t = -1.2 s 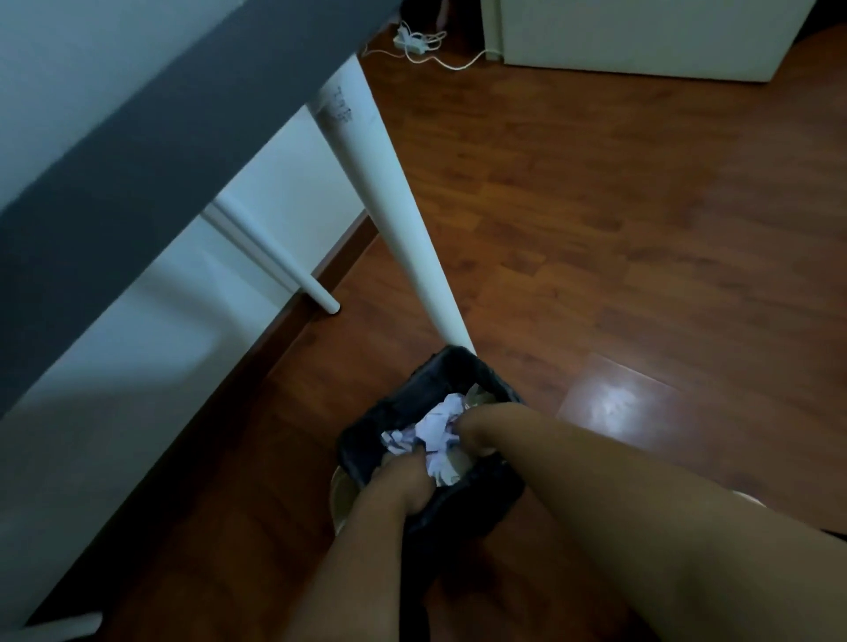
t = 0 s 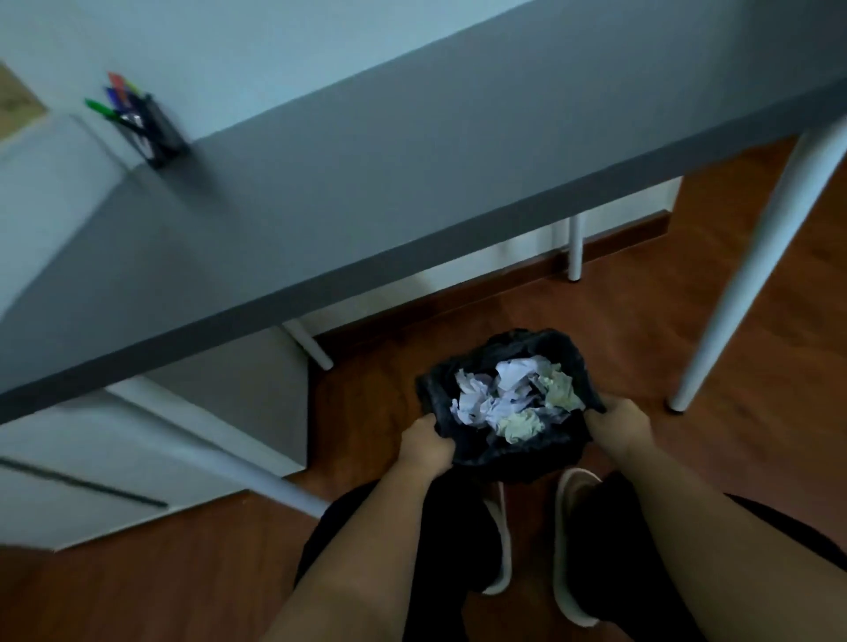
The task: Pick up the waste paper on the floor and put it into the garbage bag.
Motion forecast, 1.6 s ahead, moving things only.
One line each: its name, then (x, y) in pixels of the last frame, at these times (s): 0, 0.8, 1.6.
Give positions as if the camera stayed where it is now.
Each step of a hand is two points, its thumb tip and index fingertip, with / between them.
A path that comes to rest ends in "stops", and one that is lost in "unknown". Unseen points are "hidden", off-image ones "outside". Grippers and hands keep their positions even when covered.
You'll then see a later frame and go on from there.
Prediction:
black-lined trash bin with crumpled paper: (508, 408) (284, 555) (163, 557)
left hand: (452, 443)/(455, 433) outside (87, 607)/(86, 597)
right hand: (591, 414)/(586, 422) (339, 500)/(339, 510) (212, 532)/(224, 522)

